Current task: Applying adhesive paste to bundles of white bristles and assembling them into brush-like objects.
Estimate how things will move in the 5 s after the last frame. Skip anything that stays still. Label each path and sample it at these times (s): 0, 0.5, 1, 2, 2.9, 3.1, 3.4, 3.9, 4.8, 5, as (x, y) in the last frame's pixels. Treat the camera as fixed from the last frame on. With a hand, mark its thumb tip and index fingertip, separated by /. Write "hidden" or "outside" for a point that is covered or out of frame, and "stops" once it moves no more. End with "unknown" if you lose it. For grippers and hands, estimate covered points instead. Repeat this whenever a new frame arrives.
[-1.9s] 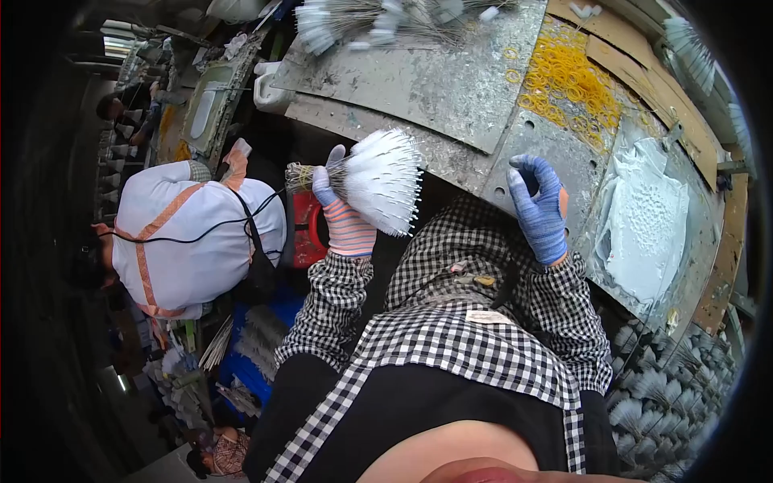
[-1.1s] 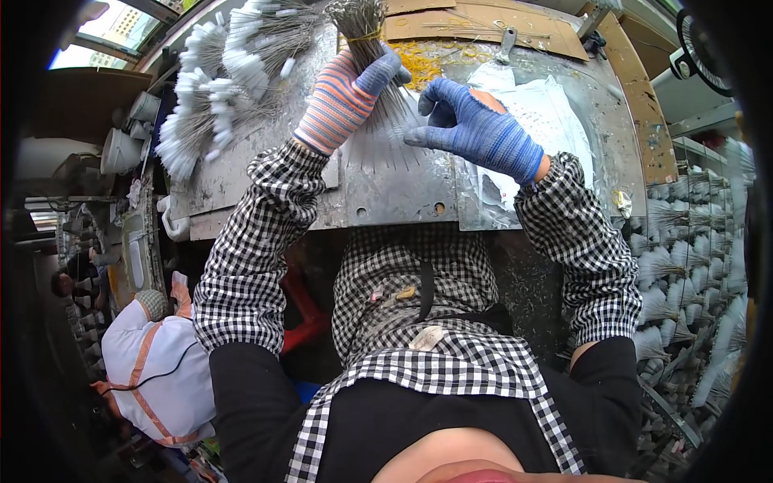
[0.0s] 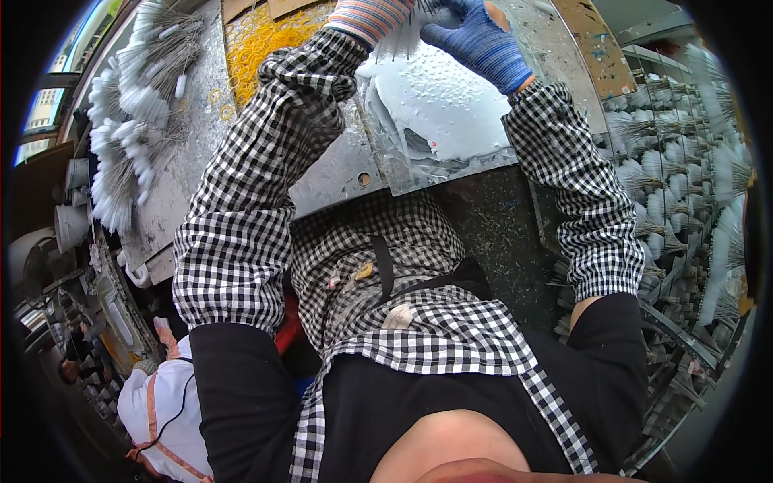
rubber-banded bundle of white wire brushes: (408, 22) (456, 38) (456, 44) hidden (481, 50) (472, 39) (301, 70) (307, 174) (271, 187) (275, 151)
left hand: outside (433, 34)/(453, 13) (434, 40)/(453, 18) (458, 8)/outside (444, 33)/(453, 20) (447, 37)/(455, 14) (267, 54)/(276, 46) (286, 181)/(314, 141) (216, 177)/(268, 133) (242, 110)/(259, 99)
right hand: (421, 26)/(428, 16) (419, 54)/(419, 38) (423, 56)/(428, 39) (429, 51)/(428, 41) (432, 59)/(434, 50) (432, 67)/(436, 49) (528, 93)/(534, 70) (447, 176)/(446, 161) (422, 177)/(419, 159) (356, 151)/(356, 107)

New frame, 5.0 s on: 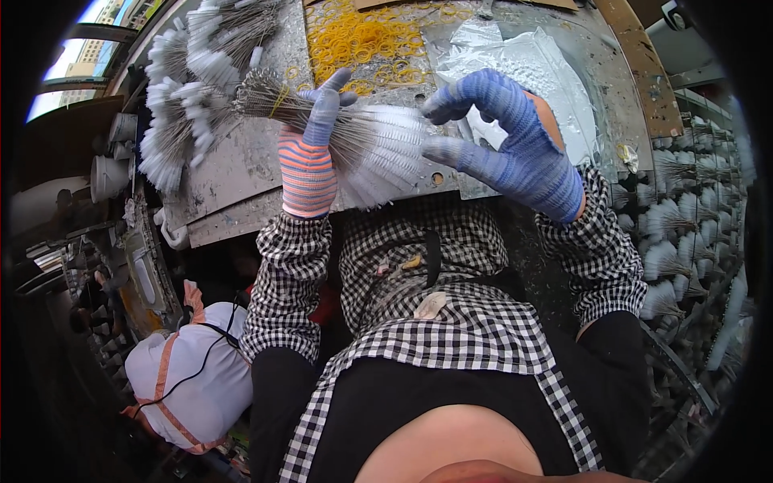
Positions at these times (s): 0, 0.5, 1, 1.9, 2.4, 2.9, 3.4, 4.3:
rubber-banded bundle of white wire brushes: (350, 135) (385, 105) (410, 88) (547, 93) (550, 91) (443, 40) (373, 159) (309, 167)
left hand: (327, 92)/(339, 84) (412, 99)/(399, 71) (440, 64)/(436, 33) (511, 73)/(528, 60) (516, 75)/(534, 64) (455, 44)/(444, 14) (392, 179)/(383, 163) (282, 188)/(298, 158)
right hand: (437, 151)/(442, 113) (438, 126)/(434, 105) (450, 109)/(454, 90) (495, 77)/(494, 66) (504, 87)/(504, 77) (523, 90)/(532, 71) (502, 201)/(504, 189) (473, 215)/(471, 204)

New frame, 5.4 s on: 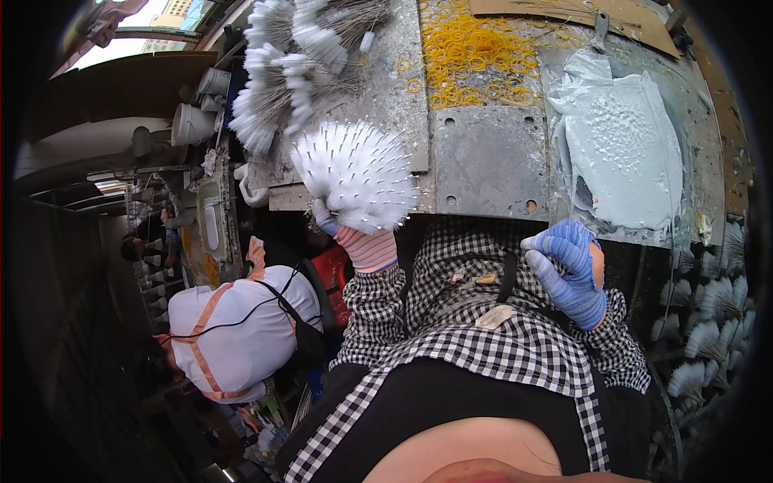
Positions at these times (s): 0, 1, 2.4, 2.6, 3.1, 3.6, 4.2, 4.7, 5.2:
rubber-banded bundle of white wire brushes: (354, 179) (529, 106) (638, 135) (636, 136) (610, 124) (571, 109) (544, 98) (539, 94) (554, 98)
left hand: (312, 204)/(330, 163) (539, 66)/(541, 46) (618, 115)/(638, 107) (618, 115)/(638, 107) (625, 102)/(638, 83) (619, 35)/(615, 4) (587, 20)/outside (580, 14)/outside (597, 5)/outside
right hand: (532, 254)/(532, 244) (563, 150)/(570, 125) (593, 113)/(593, 91) (593, 114)/(593, 94) (601, 120)/(606, 116) (645, 110)/(645, 99) (596, 111)/(598, 100) (587, 110)/(587, 96) (579, 94)/(594, 85)

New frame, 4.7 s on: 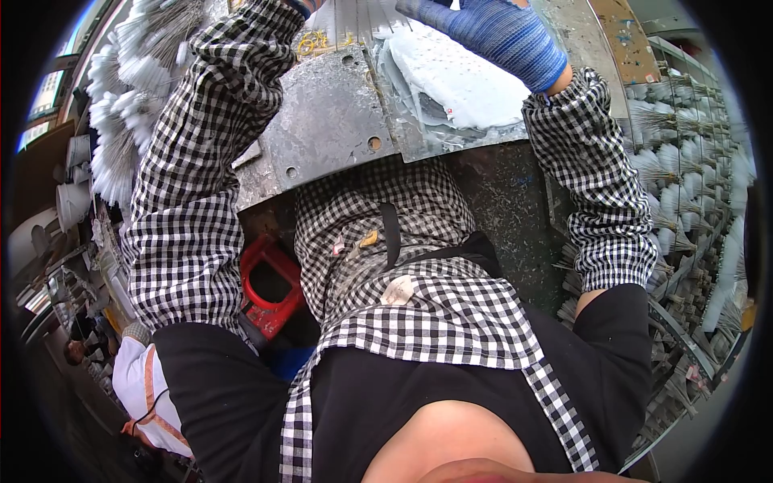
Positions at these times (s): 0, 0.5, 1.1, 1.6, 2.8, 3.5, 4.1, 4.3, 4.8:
rubber-banded bundle of white wire brushes: (360, 17) (380, 14) (489, 21) (477, 7) (308, 131) (249, 135) (241, 142) (238, 141) (229, 145)
left hand: outside outside outside outside (290, 156)/(317, 126) (230, 180)/(237, 149) (207, 185)/(223, 140) (192, 184)/(211, 133) (174, 189)/(204, 132)
right hand: (414, 4)/outside outside (433, 25)/(437, 5) (433, 35)/(440, 20) (442, 158)/(447, 145) (423, 177)/(426, 162) (414, 183)/(415, 170) stops

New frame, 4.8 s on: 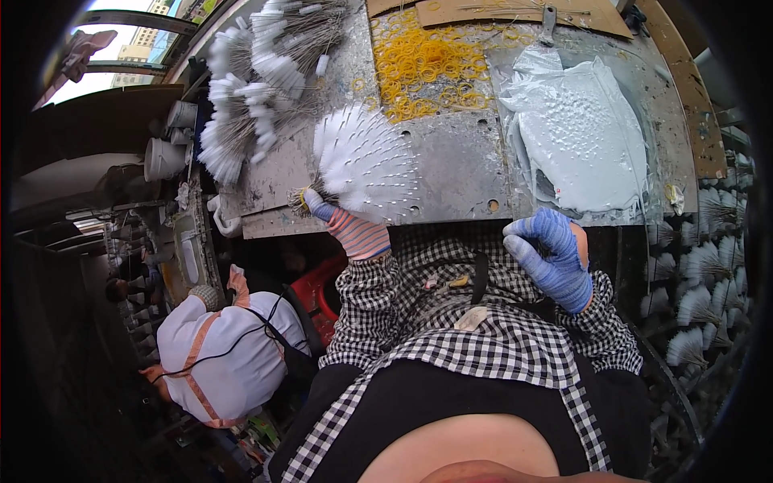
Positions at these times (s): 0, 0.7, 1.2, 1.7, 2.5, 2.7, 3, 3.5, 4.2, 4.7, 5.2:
rubber-banded bundle of white wire brushes: (360, 169) (335, 149) (361, 124) (325, 114) (236, 84) (236, 83) (222, 89) outside outside stops
single white brush with wire handle: hidden hidden hidden hidden hidden hidden hidden hidden (266, 156) (315, 150) (287, 173)
left hand: (303, 189)/(338, 150) (294, 140)/(283, 128) (415, 153)/(414, 134) (405, 141)/(414, 122) (220, 47)/(222, 47) (223, 46)/(224, 45) (226, 44)/(224, 42) outside (306, 125)/(316, 90) (306, 136)/(310, 117) (259, 151)/(244, 131)
right hand: (511, 242)/(513, 232) (513, 217)/(516, 207) (505, 221)/(508, 211) (490, 113)/(495, 98) (232, 8)/outside (234, 6)/outside (224, 17)/(222, 12) outside (368, 89)/(353, 78) (333, 152)/(330, 141) (312, 140)/(313, 132)

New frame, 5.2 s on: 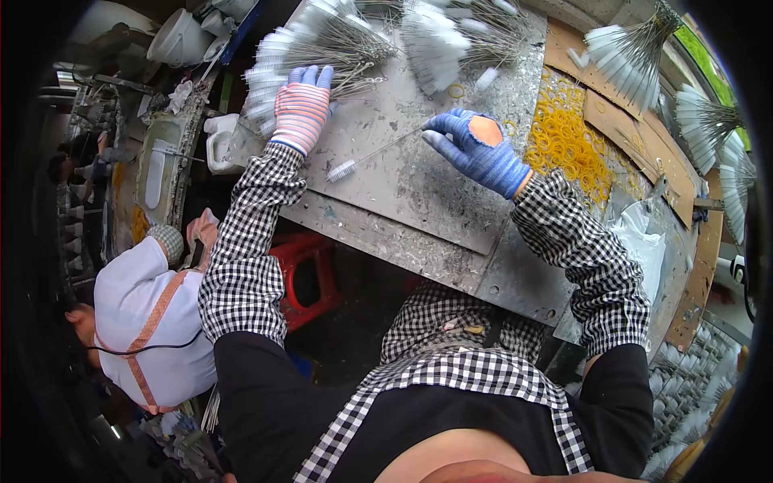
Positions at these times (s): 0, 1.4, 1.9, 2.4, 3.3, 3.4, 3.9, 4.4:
loose bunch of white wire brushes: (302, 75) (326, 206) (515, 259) (567, 269) (533, 271) (530, 285) (512, 304) (506, 313)
single white brush with wire handle: (377, 152) (310, 103) hidden hidden hidden hidden hidden hidden
left hand: (330, 96)/(330, 65) (354, 219)/(360, 193) (528, 236)/(558, 216) (576, 246)/(587, 218) (504, 283)/(530, 230) (504, 285)/(526, 253) (490, 333)/(487, 307) (481, 346)/(480, 343)
right hand: (432, 140)/(432, 130) (345, 80)/(343, 78) (476, 241)/(470, 194) (527, 304)/(585, 225) (509, 275)/(536, 241) (503, 290)/(532, 257) (486, 340)/(497, 302) (487, 337)/(504, 315)

